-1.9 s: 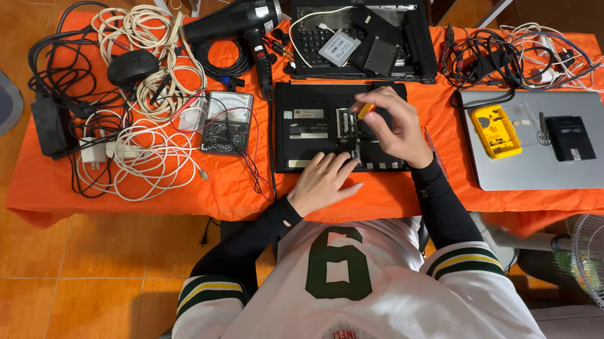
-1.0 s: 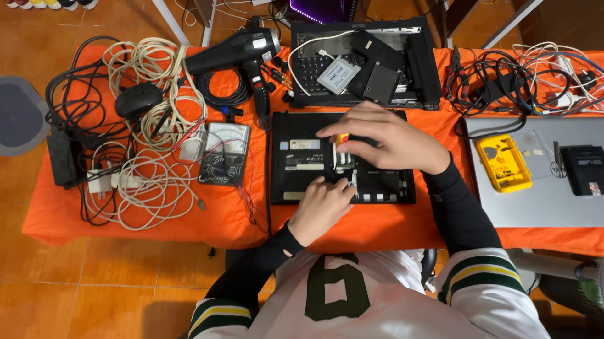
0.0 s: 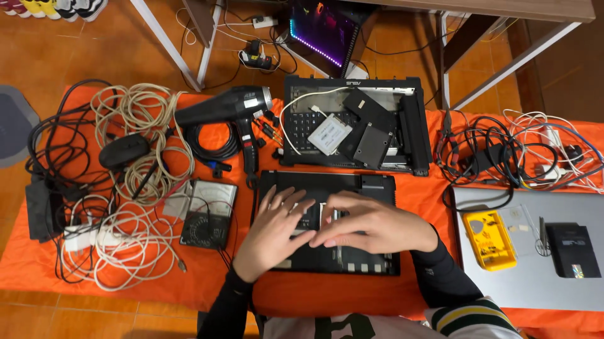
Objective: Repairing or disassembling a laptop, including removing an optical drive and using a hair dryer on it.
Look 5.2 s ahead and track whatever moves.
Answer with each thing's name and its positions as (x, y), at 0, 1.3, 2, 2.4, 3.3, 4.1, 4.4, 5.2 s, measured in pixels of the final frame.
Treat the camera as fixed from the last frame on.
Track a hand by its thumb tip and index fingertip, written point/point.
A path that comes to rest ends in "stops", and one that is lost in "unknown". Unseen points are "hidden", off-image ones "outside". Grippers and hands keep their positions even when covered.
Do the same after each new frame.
yellow and red screwdriver: (329, 236) (319, 272) (308, 259) (310, 254) (320, 259) (318, 262) (320, 265) (317, 257)
left hand: (314, 236)/(310, 201) (312, 228)/(314, 197) (307, 220)/(308, 198) (305, 211)/(311, 194) (304, 226)/(306, 195) (308, 248)/(313, 196) stops
right hand: (329, 250)/(315, 246) (317, 285)/(299, 276) (311, 269)/(291, 260) (309, 275)/(293, 254) (321, 277)/(306, 265) (320, 277)/(301, 269) (319, 281)/(303, 275) (319, 275)/(298, 265)

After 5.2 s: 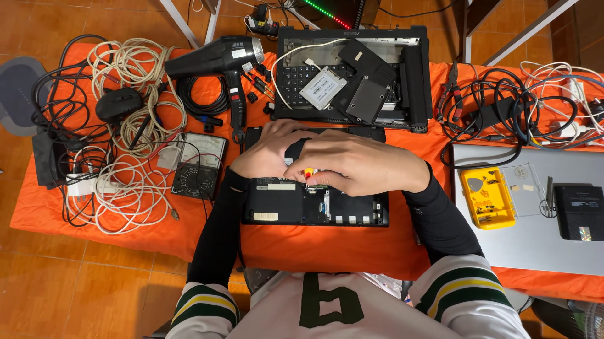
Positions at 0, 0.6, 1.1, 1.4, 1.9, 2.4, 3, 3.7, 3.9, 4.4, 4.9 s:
yellow and red screwdriver: (308, 173) (309, 174) (308, 174) (309, 183) (309, 182) (308, 182) (310, 182) (303, 189) (299, 183) (311, 195) (311, 199)
right hand: (308, 190)/(289, 180) (311, 188)/(290, 178) (314, 186)/(288, 177) (309, 196)/(288, 189) (309, 195)/(286, 188) (310, 198)/(286, 187) (309, 202)/(288, 189) (302, 197)/(283, 191) (302, 187)/(285, 178) (314, 200)/(305, 189) (323, 210)/(316, 198)

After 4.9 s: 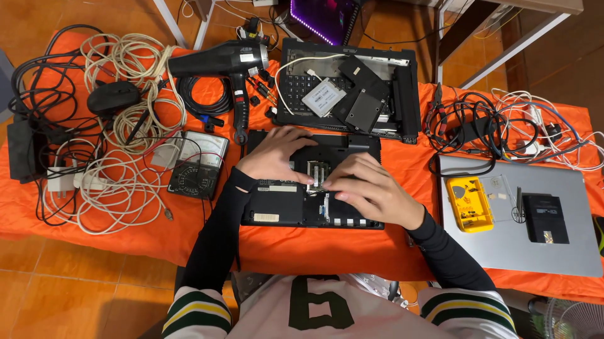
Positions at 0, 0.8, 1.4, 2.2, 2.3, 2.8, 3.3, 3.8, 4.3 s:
yellow and red screwdriver: (326, 187) (337, 183) (349, 184) (349, 178) (349, 178) (354, 168) (344, 172) (344, 172) (354, 168)
black Samsung laptop: (313, 180) (313, 180) (331, 178) stops
left hand: (310, 186)/(315, 144) (316, 171)/(303, 148) (334, 167)/(320, 145) (308, 153)/(304, 142) (306, 152)/(301, 144) (306, 173)/(302, 148) (318, 189)/(319, 152) (317, 190)/(318, 153) (317, 195)/(317, 156)
right hand: (337, 198)/(331, 186) (347, 193)/(337, 178) (347, 204)/(336, 188) (350, 188)/(337, 170) (353, 187)/(340, 171) (354, 174)/(345, 161) (347, 178)/(334, 164) (346, 177)/(336, 164) (355, 172)/(349, 156)

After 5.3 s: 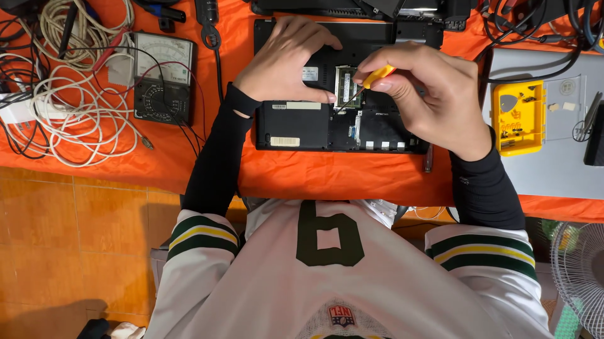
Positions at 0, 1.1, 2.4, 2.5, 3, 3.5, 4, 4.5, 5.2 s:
yellow and red screwdriver: (369, 82) (361, 89) outside outside outside outside outside (482, 98) (374, 84)
left hand: (332, 102)/(334, 48) (332, 105)/(336, 54) (341, 101)/(344, 50) (341, 99)/(343, 49) (339, 102)/(340, 51) (338, 100)/(340, 50) (335, 100)/(339, 48) (329, 82)/(325, 47) (327, 88)/(322, 46)
right hand: (371, 77)/(374, 69) (361, 90)/(362, 82) outside outside outside outside outside (522, 100)/(563, 70) (385, 83)/(396, 57)

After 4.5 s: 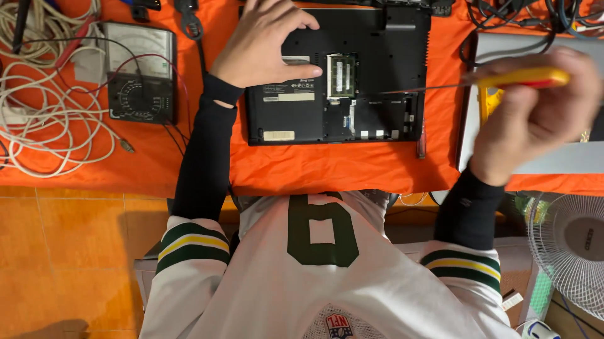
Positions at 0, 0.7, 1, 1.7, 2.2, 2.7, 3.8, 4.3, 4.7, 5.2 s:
yellow and red screwdriver: (477, 83) (372, 69) (367, 84) (337, 83) (339, 107) (338, 79) (343, 94) (350, 85) (359, 57) (350, 74)
left hand: (313, 67)/(308, 30) (312, 74)/(305, 28) (314, 75)/(303, 26) (308, 74)/(308, 24) (308, 74)/(306, 21) (302, 70)/(301, 20) (300, 67)/(300, 16) stops
right hand: (516, 85)/(555, 54) (384, 69)/(395, 40) (377, 82)/(372, 68) (333, 100)/(320, 88) (365, 96)/(323, 116) (342, 98)/(311, 93) (347, 108)/(331, 85) (356, 92)/(334, 80) (369, 83)/(326, 82) (347, 89)/(325, 64)

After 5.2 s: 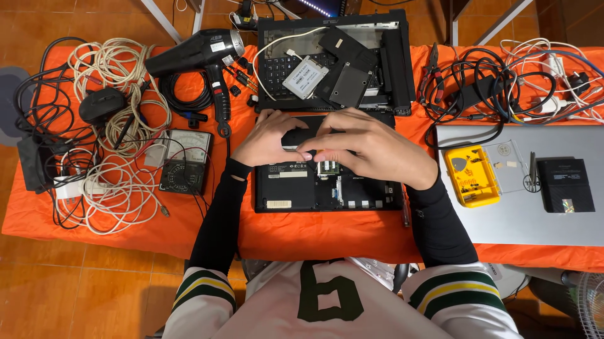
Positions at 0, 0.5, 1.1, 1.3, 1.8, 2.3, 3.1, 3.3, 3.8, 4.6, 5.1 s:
yellow and red screwdriver: (318, 153) (322, 150) (318, 155) (318, 152) (319, 153) (319, 153) (322, 150) (318, 158) (315, 162) (312, 170) (315, 170)
left hand: (308, 162)/(304, 129) (307, 162)/(303, 129) (305, 164)/(300, 132) (304, 164)/(300, 133) (306, 167)/(300, 136) (306, 168)/(300, 137) (305, 167)/(300, 137) (304, 168)/(299, 137) (305, 168)/(297, 136) (302, 155)/(292, 139) (296, 141)/(290, 129)
right hand: (318, 164)/(300, 149) (322, 160)/(304, 147) (319, 160)/(303, 148) (321, 159)/(306, 151) (322, 161)/(304, 148) (319, 163)/(301, 148) (324, 160)/(302, 142) (319, 169)/(300, 152) (319, 173)/(301, 158) (311, 185)/(295, 167) (314, 180)/(295, 165)

